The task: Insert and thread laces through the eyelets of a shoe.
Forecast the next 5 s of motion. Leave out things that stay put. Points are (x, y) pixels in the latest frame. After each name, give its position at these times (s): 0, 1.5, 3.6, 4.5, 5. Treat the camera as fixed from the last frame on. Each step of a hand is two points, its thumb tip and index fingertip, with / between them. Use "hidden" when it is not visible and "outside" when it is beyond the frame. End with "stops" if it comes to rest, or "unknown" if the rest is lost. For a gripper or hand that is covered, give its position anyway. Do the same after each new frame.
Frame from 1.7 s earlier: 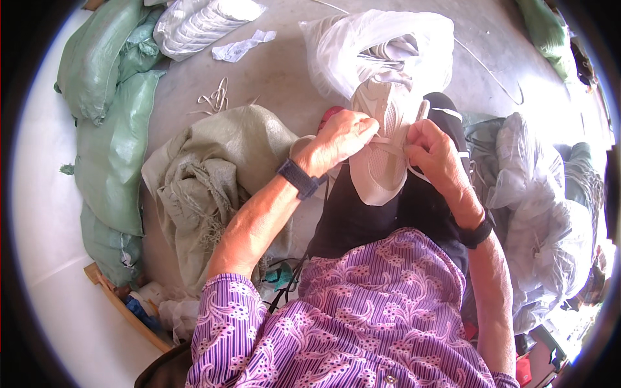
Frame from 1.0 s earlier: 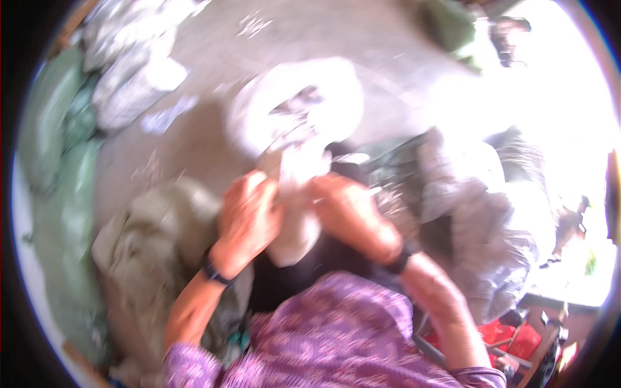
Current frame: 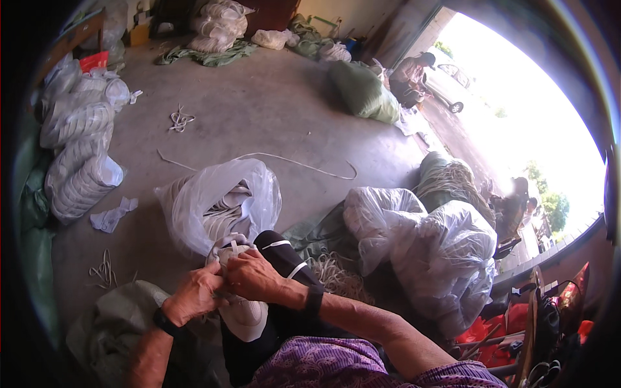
beige shoe upper: (241, 296) (243, 286) stops
flat beige shoelace: (231, 288) (266, 282) (264, 282) (266, 282) (266, 278)
left hand: (228, 304)/(230, 291) (251, 275)/(246, 277) (251, 277)/(250, 276) (258, 262)/(253, 258) (256, 251)/(254, 251)
right hand: (229, 286)/(232, 285) (277, 272)/(276, 271) (267, 289)/(267, 280) (262, 273)/(267, 270) (272, 244)/(265, 248)

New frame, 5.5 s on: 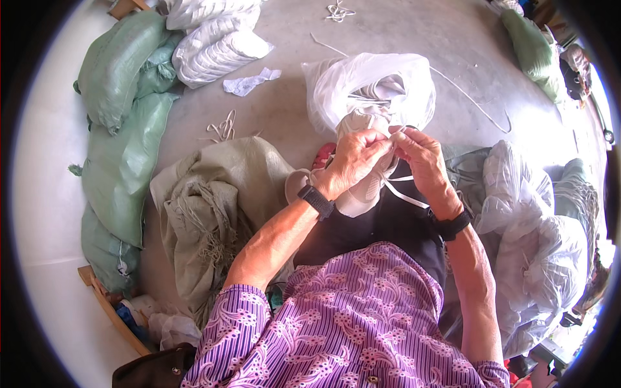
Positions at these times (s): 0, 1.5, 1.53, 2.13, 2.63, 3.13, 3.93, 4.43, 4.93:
flat beige shoelace: (387, 170) (379, 170) (381, 171) (374, 173) stops
left hand: (389, 140)/(389, 145) (356, 170)/(363, 164) (358, 169)/(365, 163) (351, 170)/(358, 161) (352, 161)/(357, 155) (353, 164)/(359, 161) (348, 164)/(351, 158) (361, 181)/(352, 158) (367, 186)/(349, 157)
right hand: (400, 135)/(391, 130) (459, 125)/(457, 117) (441, 132)/(441, 126) (388, 153)/(386, 145) (395, 151)/(394, 144) (403, 144)/(403, 139) (399, 168)/(395, 149) (398, 167)/(392, 159) (396, 174)/(390, 166)

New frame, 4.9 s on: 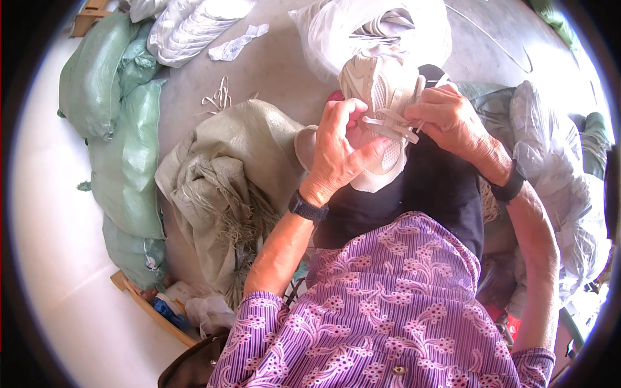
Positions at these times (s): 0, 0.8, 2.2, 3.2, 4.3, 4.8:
flat beige shoelace: (393, 123) (395, 121) (396, 119) (400, 105) (444, 94) (446, 112)
left hand: (388, 142)/(362, 108) (374, 123)/(370, 113) (394, 137)/(370, 106) (390, 132)/(371, 101) (414, 82)/(413, 80) (437, 113)/(429, 119)
right hand: (421, 124)/(413, 115) (449, 97)/(446, 95) (423, 99)/(422, 95) (434, 94)/(428, 86) unknown

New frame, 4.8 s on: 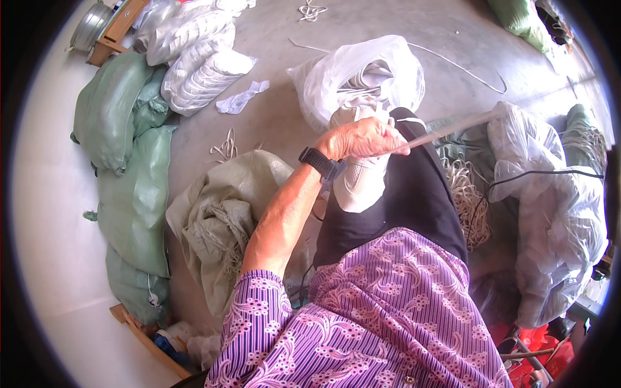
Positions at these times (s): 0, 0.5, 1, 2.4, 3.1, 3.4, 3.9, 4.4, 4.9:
beige shoe upper: (361, 160) (361, 156) (362, 160) (348, 157) (355, 159) (353, 159) (359, 161) (360, 155) (358, 169)
flat beige shoelace: (412, 144) (367, 151) (365, 158) (351, 153) (358, 151) (364, 150) (364, 157) (366, 151) (358, 162)
left hand: (405, 145)/(401, 152) (304, 94)/(316, 99) (218, 108)/(227, 114) (314, 134)/(320, 146) (279, 144)/(279, 143) (357, 141)/(360, 129) (348, 153)/(347, 152) (354, 145)/(352, 146) (346, 161)/(346, 165)

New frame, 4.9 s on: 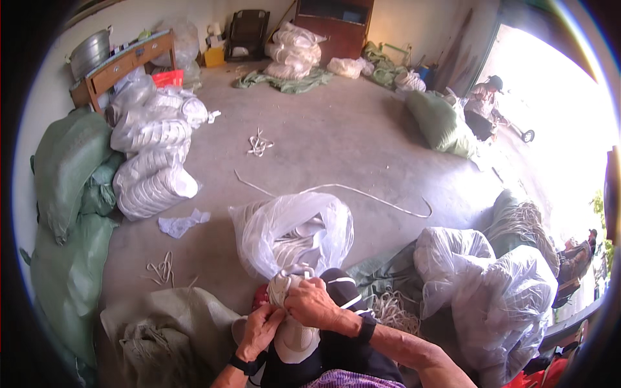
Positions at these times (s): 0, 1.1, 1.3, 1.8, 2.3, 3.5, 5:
flat beige shoelace: (294, 312) (315, 310) (314, 309) (314, 308) (316, 307) (321, 304) (306, 314)
left hand: (283, 311)/(282, 313) (315, 305)/(315, 310) (310, 305)/(311, 308) (309, 306)/(309, 304) (311, 297)/(311, 295) (316, 279)/(313, 277) (295, 286)/(296, 285)
right hand: (293, 310)/(291, 309) (324, 316)/(329, 318) (324, 313)/(327, 312) (324, 315)/(323, 306) (325, 313)/(327, 311) (353, 254)/(343, 254) (313, 267)/(303, 273)

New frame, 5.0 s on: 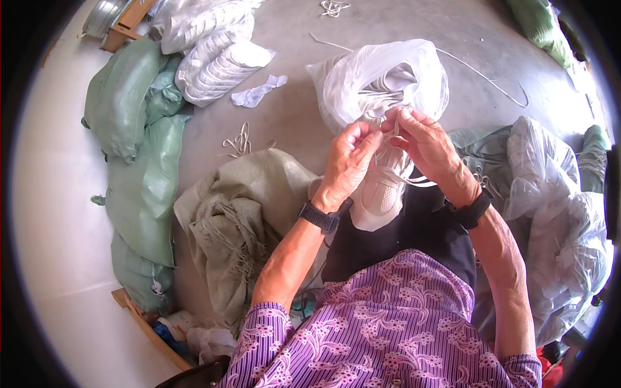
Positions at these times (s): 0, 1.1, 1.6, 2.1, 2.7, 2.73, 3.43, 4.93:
left hand: (381, 132)/(382, 132) (384, 173)/(356, 136) (391, 191)/(355, 142) (381, 163)/(386, 153) (375, 157)/(379, 155) (375, 156)/(380, 154) (394, 168)/(397, 163) (384, 127)/(375, 115)
right hand: (404, 111)/(392, 118) (408, 97)/(397, 109) unknown

